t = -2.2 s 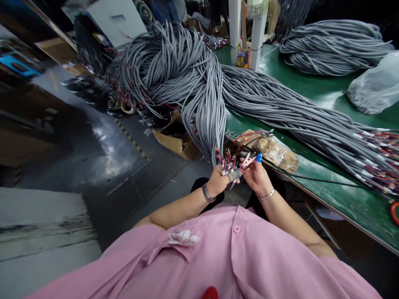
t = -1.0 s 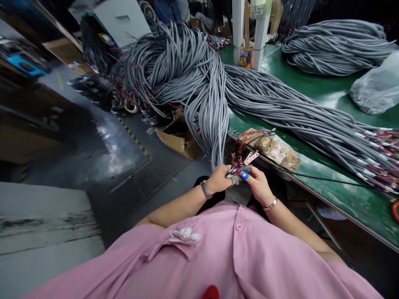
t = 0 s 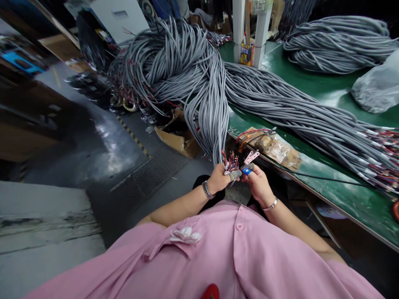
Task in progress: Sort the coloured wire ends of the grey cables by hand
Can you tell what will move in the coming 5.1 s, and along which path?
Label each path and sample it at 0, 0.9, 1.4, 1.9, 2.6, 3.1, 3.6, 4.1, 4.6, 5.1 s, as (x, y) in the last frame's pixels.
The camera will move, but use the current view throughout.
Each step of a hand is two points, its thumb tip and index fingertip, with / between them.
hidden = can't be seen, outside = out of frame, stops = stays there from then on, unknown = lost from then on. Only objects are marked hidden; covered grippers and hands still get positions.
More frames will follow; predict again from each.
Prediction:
right hand: (244, 170)/(245, 172) (257, 161)/(253, 165) (259, 154)/(252, 158) (261, 153)/(251, 157) (258, 154)/(251, 156) (263, 152)/(251, 157) (260, 153)/(250, 156) (264, 153)/(252, 156) (259, 162)/(251, 166) (247, 174)/(244, 172)

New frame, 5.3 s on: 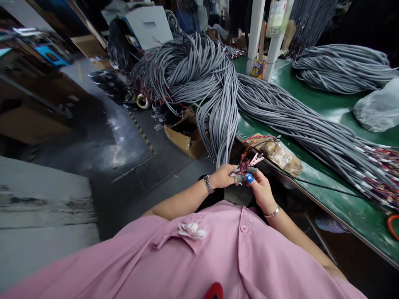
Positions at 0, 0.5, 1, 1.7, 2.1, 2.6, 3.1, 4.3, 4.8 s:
left hand: (245, 180)/(241, 181) (246, 183)/(240, 183) (247, 172)/(242, 179) (246, 174)/(241, 177) (246, 174)/(241, 178) (246, 173)/(241, 177) (246, 177)/(240, 180) (245, 169)/(238, 174) (244, 170)/(239, 172)
right hand: (247, 176)/(247, 170) (246, 175)/(247, 175) (250, 173)/(250, 173) (246, 169)/(247, 169) (246, 168)/(246, 169) (247, 169)/(249, 171) (245, 170)/(245, 171) (249, 171)/(248, 172) (266, 159)/(254, 162)

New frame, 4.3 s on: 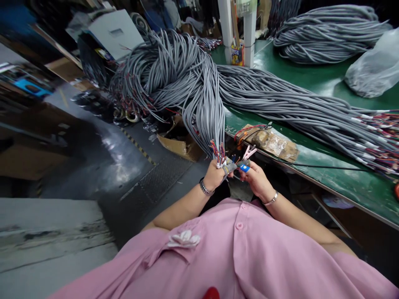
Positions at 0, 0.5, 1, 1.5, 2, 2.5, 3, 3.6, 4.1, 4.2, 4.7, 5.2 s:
left hand: (237, 165)/(231, 172) (236, 167)/(231, 170) (244, 166)/(237, 170) (239, 170)/(233, 172) (237, 166)/(234, 166) (241, 165)/(240, 165) (239, 171)/(234, 173) (243, 164)/(238, 171) (242, 164)/(238, 171) (242, 164)/(238, 171) stops
right hand: (242, 167)/(241, 168) (257, 150)/(247, 155) (254, 147)/(249, 152) (259, 146)/(246, 151) (258, 147)/(247, 151) (255, 144)/(249, 149) (260, 147)/(248, 153) (252, 150)/(249, 155) (255, 146)/(248, 150) (255, 146)/(248, 150) (260, 146)/(248, 152) (255, 148)/(248, 151)

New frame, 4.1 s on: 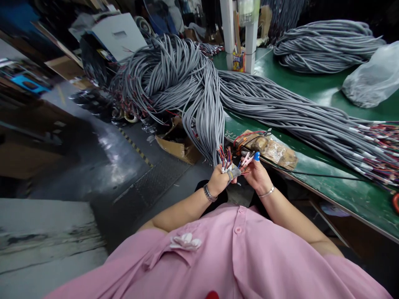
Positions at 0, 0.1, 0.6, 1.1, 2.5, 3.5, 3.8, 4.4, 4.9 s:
right hand: (255, 153)/(247, 157) (255, 153)/(247, 157) (260, 153)/(247, 158) (255, 155)/(247, 158) (239, 174)/(239, 175) (260, 156)/(247, 162) (255, 154)/(246, 159) (257, 154)/(248, 160) (254, 155)/(246, 157)

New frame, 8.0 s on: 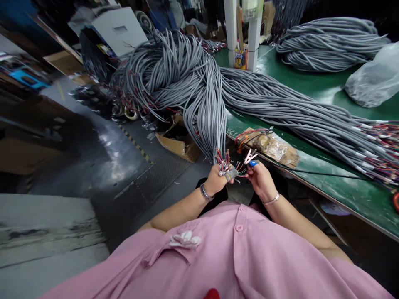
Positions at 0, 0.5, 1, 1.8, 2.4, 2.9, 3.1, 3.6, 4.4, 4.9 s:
right hand: (251, 162)/(251, 166) (257, 152)/(248, 157) (257, 150)/(248, 154) (257, 153)/(250, 158) (257, 152)/(249, 156) (245, 170)/(243, 171) (242, 171)/(242, 172) (243, 176)/(244, 170) (241, 170)/(242, 171) (240, 168)/(240, 169)

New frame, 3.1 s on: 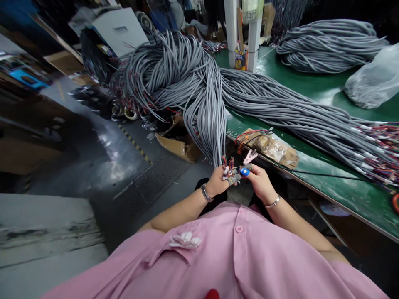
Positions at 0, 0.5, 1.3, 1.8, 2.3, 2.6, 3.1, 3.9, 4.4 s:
left hand: (242, 180)/(236, 183) (240, 175)/(237, 181) (237, 171)/(236, 177) (239, 173)/(236, 180) (239, 171)/(237, 175) (236, 170)/(233, 173) (242, 170)/(238, 173) (241, 173)/(236, 177) (243, 169)/(238, 175)
right hand: (242, 171)/(241, 172) (243, 176)/(243, 170) (240, 170)/(241, 172) (239, 169)/(240, 170) (241, 168)/(242, 170) (251, 169)/(245, 169) (257, 154)/(249, 161) (261, 153)/(248, 157) (259, 155)/(251, 160)

